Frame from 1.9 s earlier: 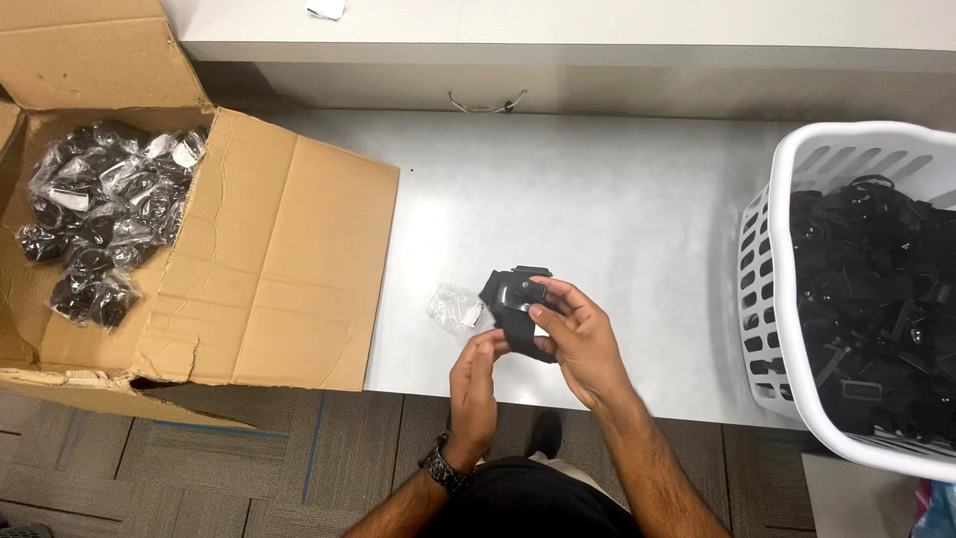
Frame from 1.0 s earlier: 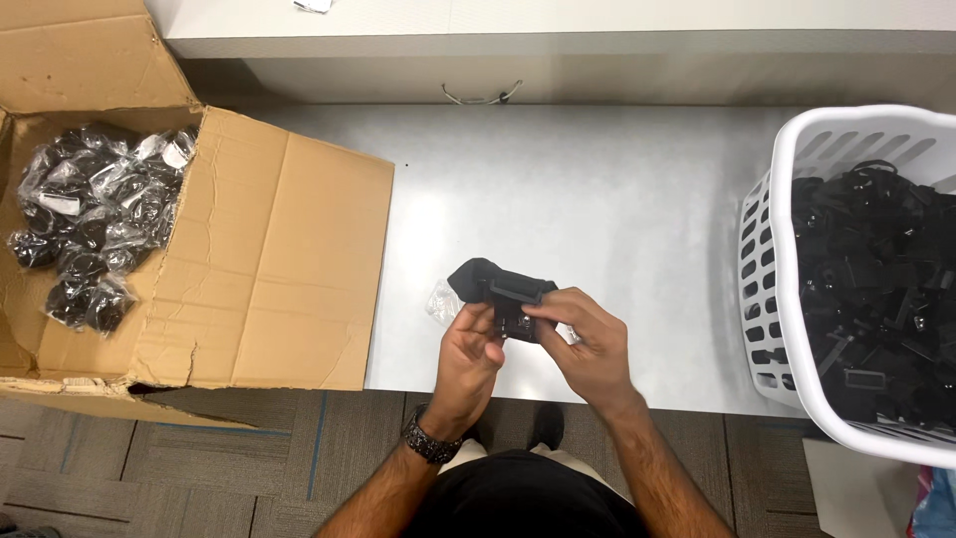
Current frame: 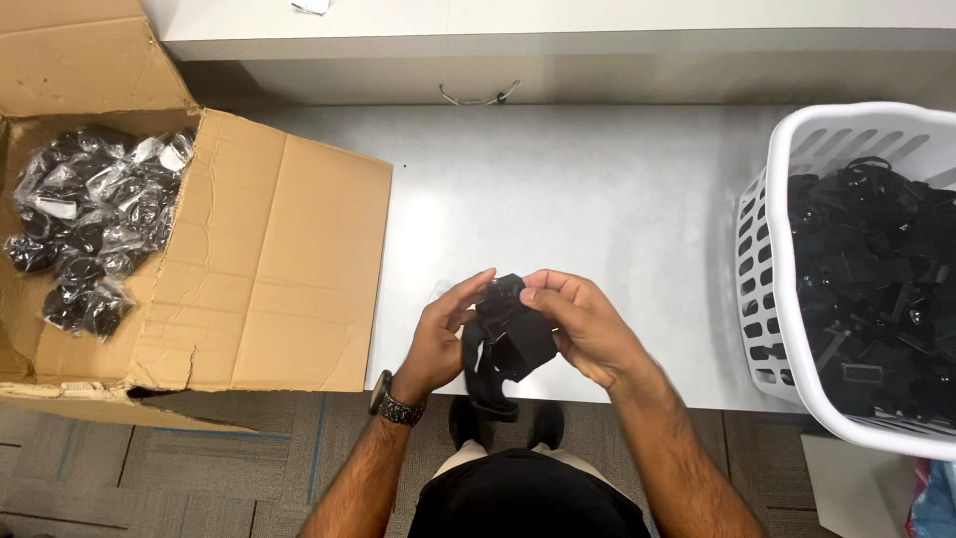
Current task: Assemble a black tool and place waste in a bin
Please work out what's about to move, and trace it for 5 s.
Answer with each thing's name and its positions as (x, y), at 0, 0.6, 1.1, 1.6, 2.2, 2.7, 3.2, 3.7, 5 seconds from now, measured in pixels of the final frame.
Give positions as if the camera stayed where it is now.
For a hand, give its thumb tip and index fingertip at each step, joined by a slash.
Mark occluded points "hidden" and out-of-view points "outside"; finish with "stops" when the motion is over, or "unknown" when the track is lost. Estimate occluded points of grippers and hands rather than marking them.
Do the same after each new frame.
black head strap with mount: (505, 335) (491, 339) (489, 347) (488, 344) (498, 332) (510, 366) (507, 385) (500, 395) (503, 383)
black thumb screw: hidden hidden (604, 314) (602, 327) (610, 266) (599, 348) (574, 365) (565, 353) (554, 342)
left hand: (493, 327)/(493, 267) (513, 335)/(507, 280) (514, 341)/(504, 297) (499, 327)/(497, 295) (515, 313)/(506, 273) (541, 355)/(529, 304) (538, 361)/(527, 315) (524, 368)/(523, 328) (527, 355)/(518, 318)
right hand: (521, 294)/(510, 294) (516, 307)/(505, 316) (571, 265)/(565, 271) (607, 336)/(609, 331) (606, 277)/(611, 266) (600, 366)/(603, 339) (566, 376)/(571, 357) (558, 370)/(555, 346) (538, 351)/(535, 330)

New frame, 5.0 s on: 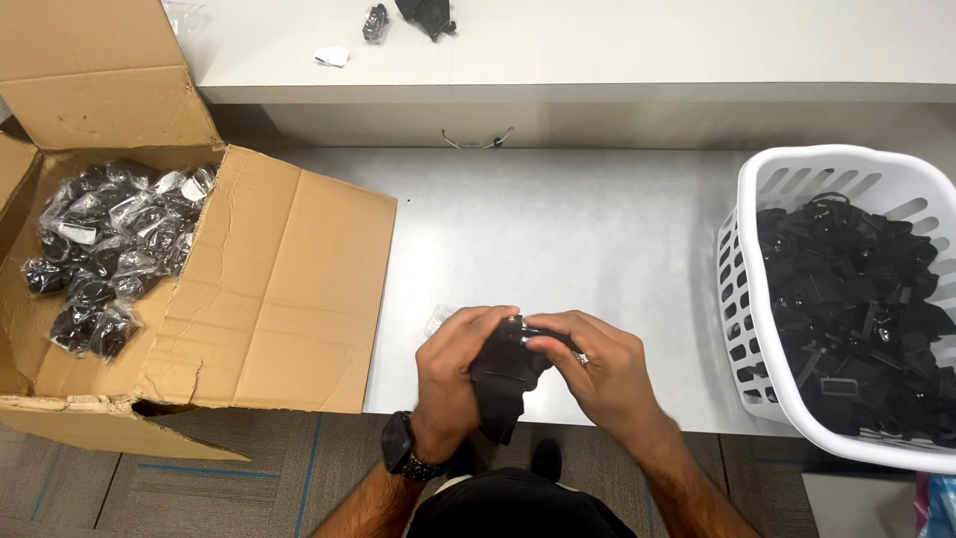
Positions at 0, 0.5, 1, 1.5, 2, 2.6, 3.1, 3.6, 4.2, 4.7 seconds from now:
black head strap with mount: (502, 371) (506, 373) (507, 365) (516, 367) (514, 358) (510, 343) (519, 349) (502, 351) stops
black thumb screw: (547, 335) (552, 337) (549, 328) (555, 323) (552, 317) (545, 298) (557, 308) (546, 314) stops
left hand: (523, 346)/(514, 311) (526, 351)/(517, 311) (510, 339)/(508, 303) (519, 342)/(513, 301) (528, 345)/(509, 289) (526, 343)/(508, 285) (526, 343)/(504, 296) (526, 338)/(510, 303) (520, 332)/(503, 307) (516, 332)/(502, 305)
right hand: (533, 343)/(530, 326) (569, 337)/(551, 338) (565, 336)/(557, 321) (569, 333)/(556, 316) (527, 348)/(535, 336) (513, 338)/(531, 304) (557, 314)/(560, 300) (547, 322)/(546, 307) (545, 328)/(546, 306) (544, 322)/(541, 326)

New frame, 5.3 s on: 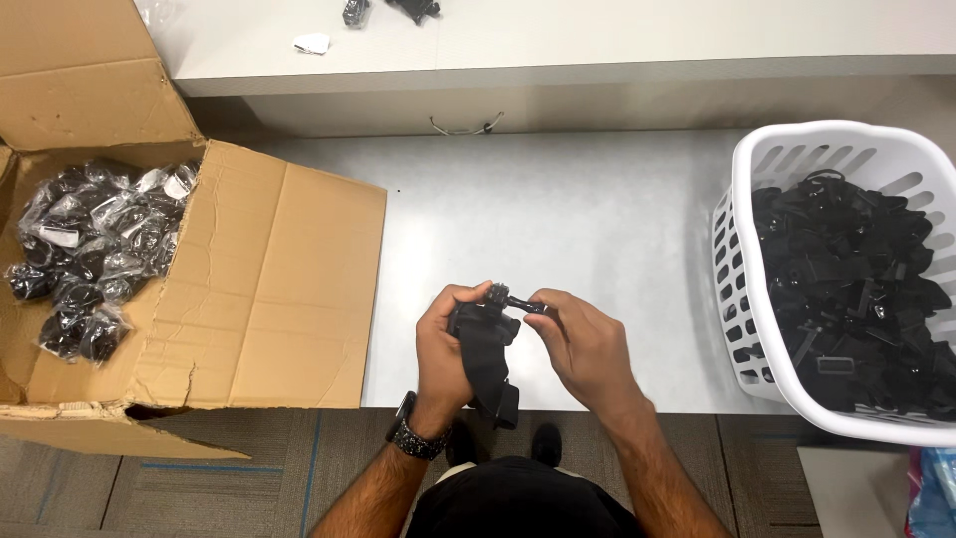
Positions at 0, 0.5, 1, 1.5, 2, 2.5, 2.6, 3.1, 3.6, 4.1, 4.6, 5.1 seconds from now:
black head strap with mount: (485, 342) (487, 344) (492, 345) (491, 346) (504, 347) (500, 346) (503, 348) (500, 351) stops
black thumb screw: (529, 306) (525, 307) (535, 311) (533, 312) (546, 320) (537, 313) (545, 324) (536, 316) (540, 324) stops
left hand: (513, 332)/(501, 299) (513, 330)/(502, 298) (520, 331)/(508, 299) (517, 333)/(505, 305) (530, 340)/(519, 307) (527, 338)/(513, 307) (526, 335)/(512, 305) (531, 341)/(518, 313) (524, 334)/(517, 316) (517, 335)/(505, 314) (525, 343)/(514, 312) (524, 343)/(514, 313)
right hand: (528, 312)/(530, 304) (538, 308)/(531, 308) (537, 318)/(536, 309) (529, 329)/(538, 297) (567, 293)/(538, 343) (554, 308)/(539, 344) (555, 308)/(556, 351) (556, 315)/(544, 352) (539, 326)/(548, 344) (553, 305)/(535, 358) (549, 312)/(540, 362) (536, 325)/(544, 343)

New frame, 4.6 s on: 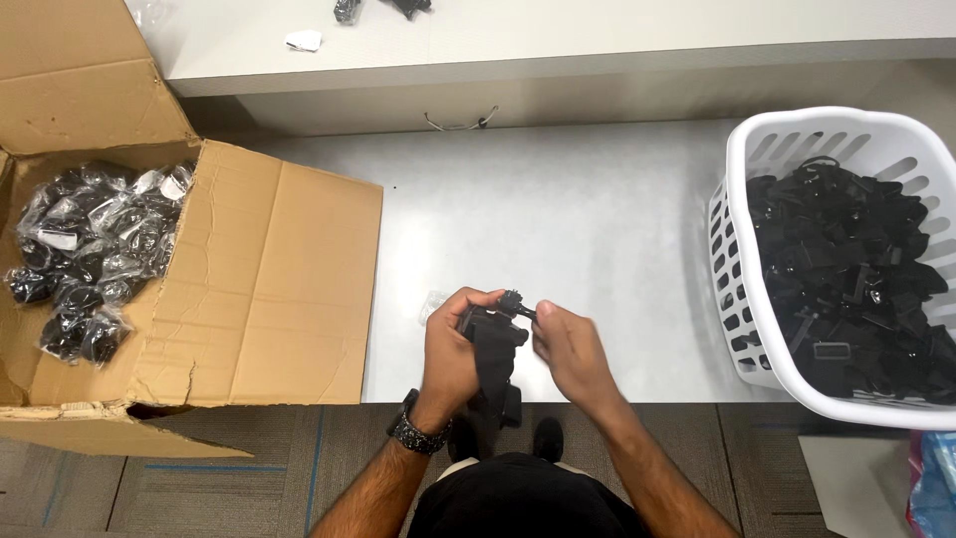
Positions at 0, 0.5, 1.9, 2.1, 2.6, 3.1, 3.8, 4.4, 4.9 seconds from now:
black thumb screw: (527, 312) (532, 314) (525, 323) (523, 320) (524, 323) (522, 323) (515, 318) (524, 327) (516, 338)
left hand: (522, 333)/(511, 302) (521, 333)/(510, 303) (507, 327)/(499, 309) (513, 330)/(500, 305) (517, 334)/(501, 318) (508, 329)/(504, 328) (503, 323)/(487, 310) (509, 341)/(490, 310) (497, 352)/(490, 318)
right hand: (545, 302)/(537, 352) (533, 315)/(541, 333) (537, 315)/(532, 349) (540, 311)/(517, 350) (528, 325)/(533, 341) (524, 326)/(535, 342) (532, 318)/(512, 353) (559, 302)/(522, 340) (555, 343)/(574, 329)

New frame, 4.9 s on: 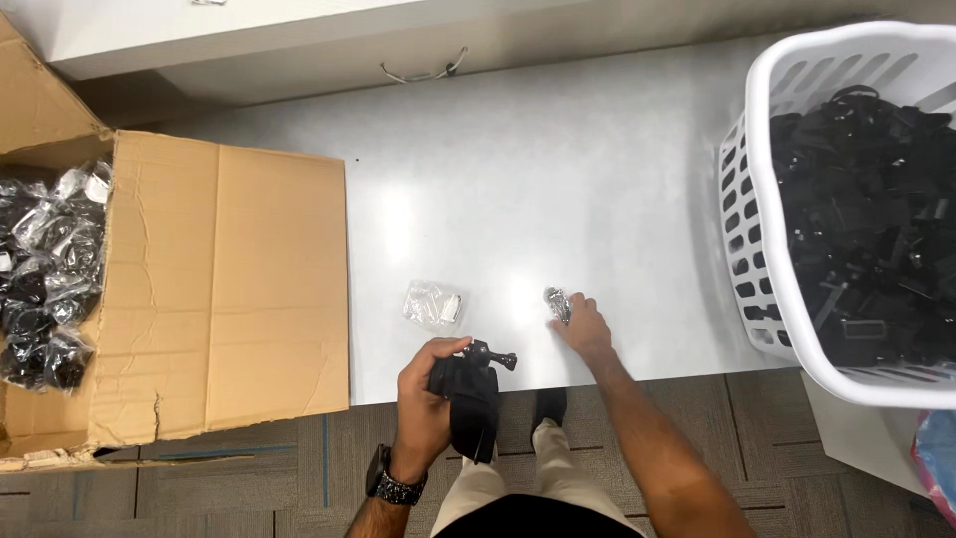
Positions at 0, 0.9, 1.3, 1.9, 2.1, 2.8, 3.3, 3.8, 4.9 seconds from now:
black head strap with mount: (469, 389) (508, 335) (495, 338) stops
black thumb screw: (503, 360) (507, 312) (497, 302) hidden hidden hidden hidden hidden hidden
black phone clamp: (559, 305) (557, 323) (553, 314) (543, 335) (546, 340) (566, 361) (550, 370) (488, 386) (442, 388)
small clear plastic wrapper: (559, 305) (557, 323) (553, 312) (543, 332) (544, 333) (556, 350) (549, 366) (487, 382) (446, 391)
left hand: (483, 378)/(471, 341) (500, 329)/(498, 307) (520, 336)/(526, 319) (538, 333)/(529, 326) (548, 327)/(532, 325) (525, 321)/(518, 341) (542, 346)/(530, 358) (482, 346)/(479, 368) (438, 367)/(445, 397)
right hand: (551, 321)/(572, 302) (569, 303)/(567, 302) (578, 307)/(565, 301) (559, 330)/(545, 321) (561, 329)/(547, 320) (561, 371)/(549, 324) (559, 361)/(546, 337) (494, 364)/(482, 361) (465, 380)/(451, 360)

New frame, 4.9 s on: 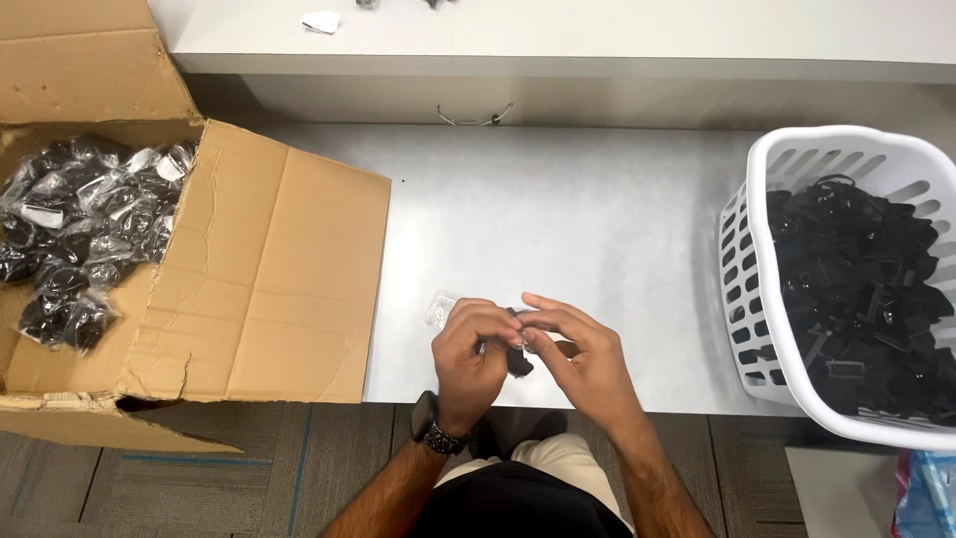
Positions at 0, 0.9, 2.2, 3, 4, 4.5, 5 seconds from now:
black head strap with mount: (517, 362) (517, 362) (517, 362) (517, 362) (517, 355) (491, 344) (523, 309)
black phone clamp: (517, 332) (518, 326) (561, 306) (673, 291) (675, 295) (655, 316) (643, 325)
small clear plastic wrapper: (520, 335) (515, 326) (523, 306) (557, 284) (561, 300) stops
left hand: (514, 315)/(517, 342) (475, 332)/(478, 315) (490, 303)/(482, 311) (530, 292)/(527, 291) (503, 334)/(491, 335) (515, 326)/(495, 342) (517, 318)/(517, 311)
right hand: (529, 336)/(518, 319) (549, 330)/(549, 308) (573, 329)/(578, 298) (694, 306)/(692, 290) (698, 307)/(696, 292) (681, 312)/(670, 293) (632, 331)/(654, 291)

